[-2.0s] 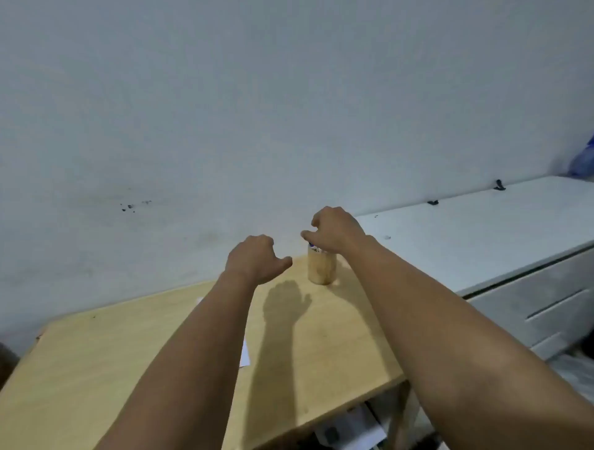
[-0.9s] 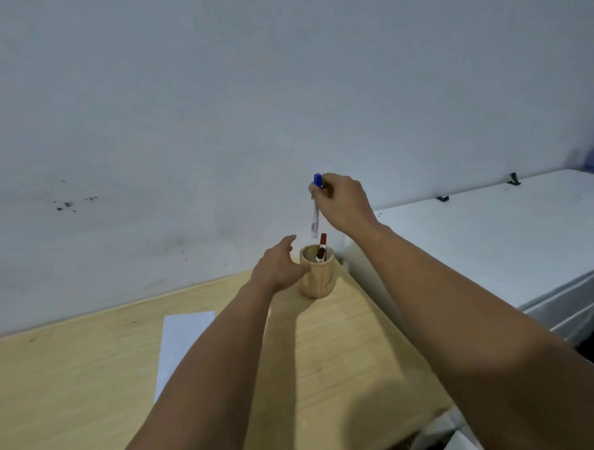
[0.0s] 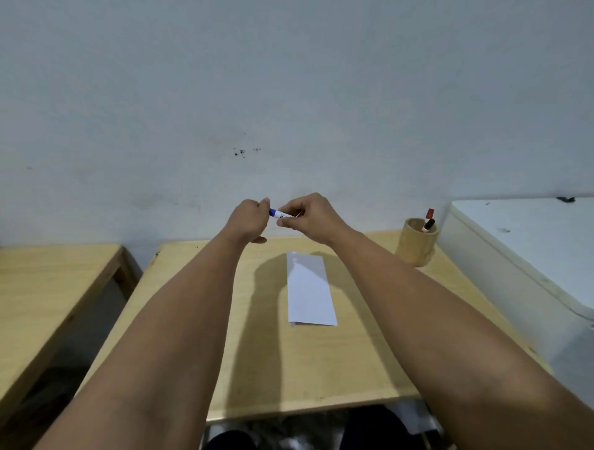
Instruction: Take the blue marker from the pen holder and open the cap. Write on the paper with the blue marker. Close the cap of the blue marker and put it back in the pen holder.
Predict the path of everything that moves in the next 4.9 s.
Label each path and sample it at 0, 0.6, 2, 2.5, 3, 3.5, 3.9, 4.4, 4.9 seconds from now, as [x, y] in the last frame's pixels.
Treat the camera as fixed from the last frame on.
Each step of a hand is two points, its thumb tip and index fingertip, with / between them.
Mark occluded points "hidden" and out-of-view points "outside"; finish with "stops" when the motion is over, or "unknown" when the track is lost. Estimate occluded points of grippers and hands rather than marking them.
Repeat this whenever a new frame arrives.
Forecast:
blue marker: [286, 216] [293, 262] [311, 233] [303, 252] [301, 253] [309, 239] [311, 215] [321, 239] [364, 229]
blue marker cap: [272, 212] hidden [257, 267] [257, 267] [257, 267] [257, 267] [257, 268] [291, 229] [337, 218]
left hand: [263, 199]/[266, 219] [263, 262]/[252, 274] [295, 308]/[289, 280] [295, 308]/[274, 277] [295, 308]/[274, 277] [296, 308]/[275, 278] [263, 265]/[260, 254] [287, 227]/[291, 227] [335, 214]/[338, 216]
right hand: [281, 225]/[279, 222] [288, 271]/[295, 272] [299, 219]/[294, 234] [292, 247]/[289, 258] [290, 250]/[288, 260] [292, 227]/[297, 239] [321, 219]/[315, 216] [329, 243]/[326, 238] [370, 232]/[367, 229]

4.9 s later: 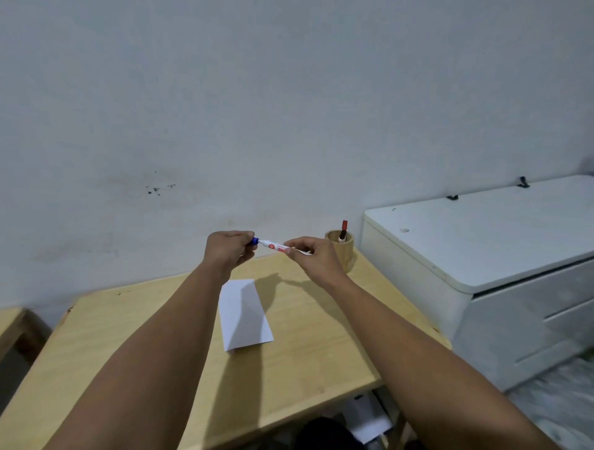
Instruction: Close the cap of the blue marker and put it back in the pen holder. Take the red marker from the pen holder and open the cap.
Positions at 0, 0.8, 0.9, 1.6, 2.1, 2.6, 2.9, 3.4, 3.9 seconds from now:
blue marker: [280, 248] [336, 208] [335, 216] [342, 233] stops
blue marker cap: [254, 241] [336, 190] [334, 201] [346, 224] stops
red marker: [343, 232] hidden hidden [349, 221] [293, 221] [242, 237] [250, 251] [253, 241] [238, 278]
red marker cap: [344, 225] hidden hidden [352, 206] [279, 211] [238, 250] [215, 271] [179, 306] [179, 306]
left hand: [252, 238]/[255, 239] [338, 250]/[319, 222] [345, 252]/[327, 228] [349, 252]/[329, 230] [271, 187]/[277, 215] [171, 255]/[155, 273] [194, 299]/[180, 301] [230, 326]/[225, 314] [229, 331]/[216, 304]
right hand: [287, 250]/[285, 248] [333, 215]/[336, 211] [333, 223]/[334, 220] [344, 215]/[349, 218] [288, 226]/[283, 223] [241, 240]/[241, 234] [243, 241]/[237, 242] [241, 232]/[236, 246] [223, 280]/[225, 289]

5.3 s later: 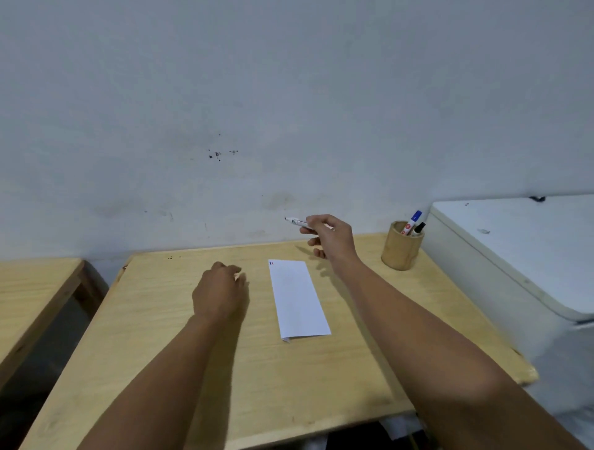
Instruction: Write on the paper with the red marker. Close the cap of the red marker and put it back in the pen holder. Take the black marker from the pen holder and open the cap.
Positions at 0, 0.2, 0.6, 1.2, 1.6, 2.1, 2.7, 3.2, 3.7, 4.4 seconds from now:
red marker: [306, 225] [303, 236] [311, 230] [377, 220] [425, 184] [397, 225] stops
red marker cap: hidden hidden [286, 220] [370, 211] [427, 163] [397, 212] stops
black marker: [414, 233] [414, 233] [414, 233] [414, 233] [414, 233] [425, 219] [440, 200] [341, 233] [301, 227] [322, 217]
black marker cap: [420, 227] [420, 227] [420, 227] [420, 227] [420, 227] [433, 206] [451, 177] [317, 215] [279, 245] [235, 279]
left hand: [239, 276]/[239, 273] [241, 276]/[245, 275] [285, 214]/[287, 216] [373, 199]/[374, 206] [409, 244]/[384, 209] [417, 247]/[400, 223] [406, 235]/[389, 207] [318, 185]/[311, 224] [235, 243]/[224, 261] [287, 310]/[286, 297]
right hand: [310, 222]/[306, 224] [311, 243]/[310, 237] [327, 239]/[326, 233] [382, 226]/[376, 220] [429, 196]/[430, 188] [407, 216]/[410, 208] [438, 185]/[441, 188] [319, 227]/[317, 225] [296, 232]/[299, 224] [306, 221]/[305, 219]

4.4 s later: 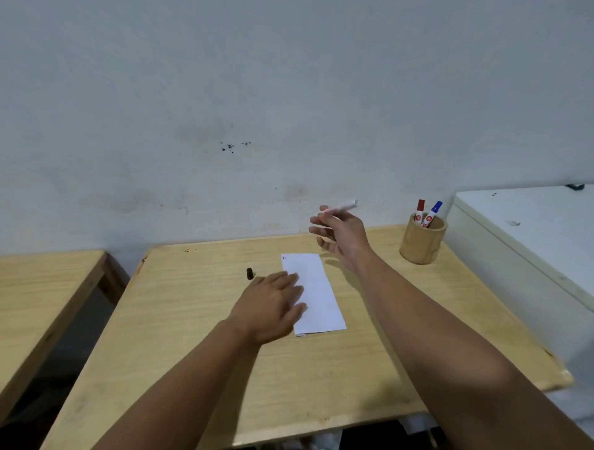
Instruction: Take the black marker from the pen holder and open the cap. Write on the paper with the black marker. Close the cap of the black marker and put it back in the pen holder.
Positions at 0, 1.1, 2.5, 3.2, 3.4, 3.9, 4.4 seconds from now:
black marker: [336, 210] [307, 253] [320, 208] [327, 228] [341, 225] [378, 214] [449, 172]
black marker cap: [250, 274] [250, 274] hidden [297, 219] [312, 217] [354, 205] [458, 149]
left hand: [301, 305]/[299, 291] [297, 312]/[275, 278] [264, 276]/[254, 259] [293, 212]/[296, 215] [308, 210]/[312, 213] [351, 201]/[355, 204] [427, 234]/[397, 201]
right hand: [320, 215]/[319, 212] [293, 252]/[294, 262] [327, 216]/[330, 213] [332, 235]/[333, 229] [347, 233]/[347, 226] [379, 219]/[382, 216] [446, 182]/[446, 174]

